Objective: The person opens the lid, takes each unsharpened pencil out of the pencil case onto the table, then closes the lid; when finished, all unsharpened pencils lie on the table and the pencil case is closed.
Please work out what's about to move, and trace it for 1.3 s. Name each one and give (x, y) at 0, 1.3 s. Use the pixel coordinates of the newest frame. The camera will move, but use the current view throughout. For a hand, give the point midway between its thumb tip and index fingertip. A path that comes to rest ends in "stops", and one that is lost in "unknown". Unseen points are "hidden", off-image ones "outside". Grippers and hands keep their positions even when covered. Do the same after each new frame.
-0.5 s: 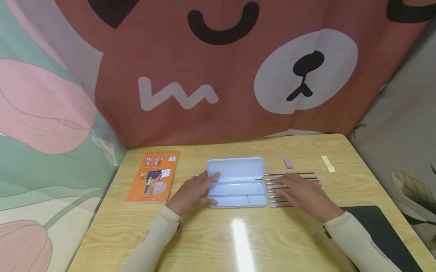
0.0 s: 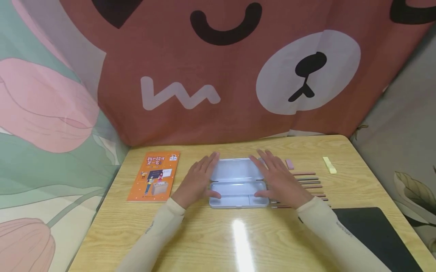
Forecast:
light blue pencil case: (238, 184) (239, 193)
left hand: (221, 177) (237, 192)
right hand: (254, 176) (242, 200)

